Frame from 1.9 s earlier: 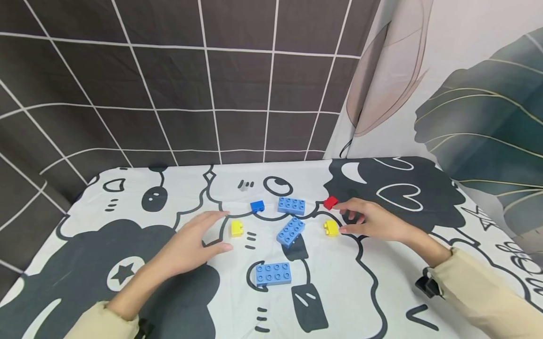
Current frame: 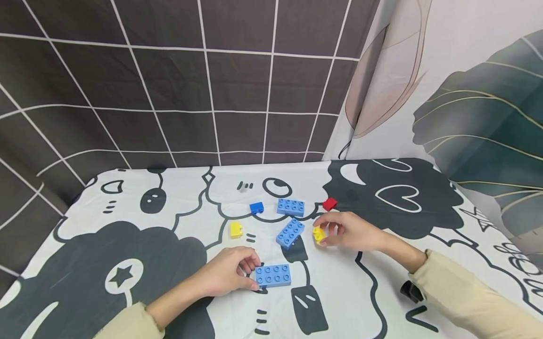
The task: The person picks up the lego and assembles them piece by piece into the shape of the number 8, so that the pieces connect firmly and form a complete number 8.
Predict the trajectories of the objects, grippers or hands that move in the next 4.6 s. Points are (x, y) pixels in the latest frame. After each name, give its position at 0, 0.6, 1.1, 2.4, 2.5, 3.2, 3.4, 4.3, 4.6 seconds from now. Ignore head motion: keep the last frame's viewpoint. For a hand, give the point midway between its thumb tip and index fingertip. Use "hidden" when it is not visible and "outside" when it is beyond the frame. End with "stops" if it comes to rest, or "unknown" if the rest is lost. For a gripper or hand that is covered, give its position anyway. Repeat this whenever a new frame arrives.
small yellow brick: (319, 234) (290, 267) (287, 269) stops
left hand: (262, 280) (262, 280) (262, 280) (262, 281) (262, 280) (254, 252) (247, 235) (243, 230) (243, 230)
right hand: (323, 238) (295, 270) (290, 274) stops

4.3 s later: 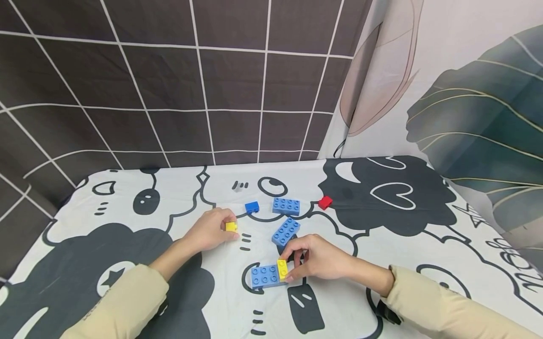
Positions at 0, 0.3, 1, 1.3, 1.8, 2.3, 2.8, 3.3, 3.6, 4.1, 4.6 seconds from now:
small yellow brick: (231, 227) (231, 227) (237, 232) (245, 246) (252, 265) (255, 270) stops
left hand: (238, 230) (238, 230) (242, 235) (247, 250) (256, 268) (261, 274) (261, 276) stops

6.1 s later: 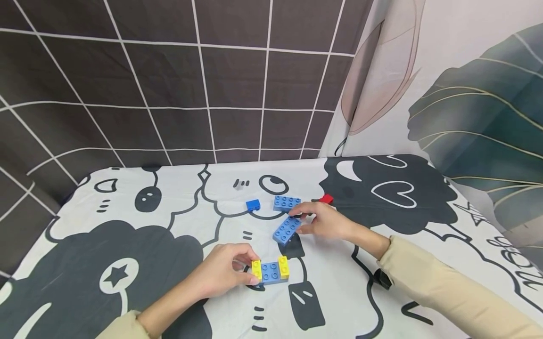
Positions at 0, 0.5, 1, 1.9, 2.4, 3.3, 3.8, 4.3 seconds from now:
long light blue brick: (287, 230) (286, 236) (286, 238) (286, 242) (276, 257) (271, 263) stops
right hand: (297, 225) (301, 232) (299, 238) (301, 240) (292, 255) (286, 261) stops

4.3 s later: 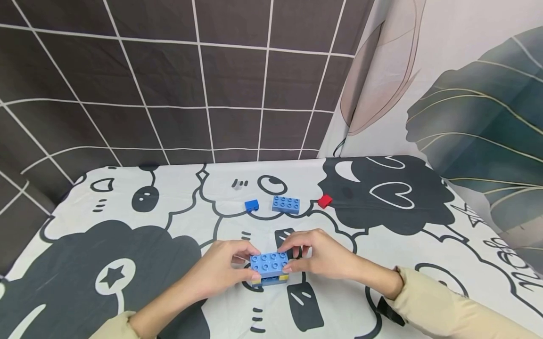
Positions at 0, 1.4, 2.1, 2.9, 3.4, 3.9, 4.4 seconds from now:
right hand: (284, 265) (286, 267) (314, 220) (330, 199) (329, 199) stops

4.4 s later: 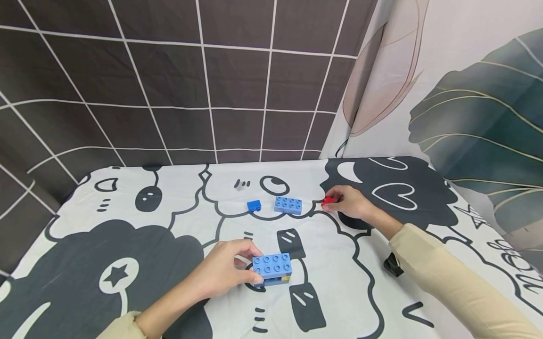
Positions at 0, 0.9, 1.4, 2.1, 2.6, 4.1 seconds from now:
small red brick: (328, 202) (329, 206) (328, 216) (307, 232) (295, 246) (287, 259)
right hand: (330, 204) (330, 209) (329, 215) (311, 235) (300, 248) (291, 261)

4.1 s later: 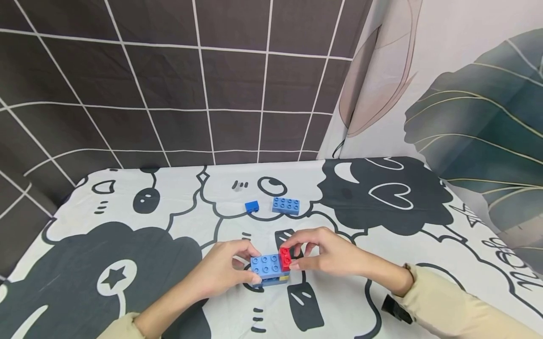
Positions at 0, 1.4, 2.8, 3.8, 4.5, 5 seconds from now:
left hand: (265, 271) (266, 271) (244, 233) (251, 208) (260, 209) (263, 211)

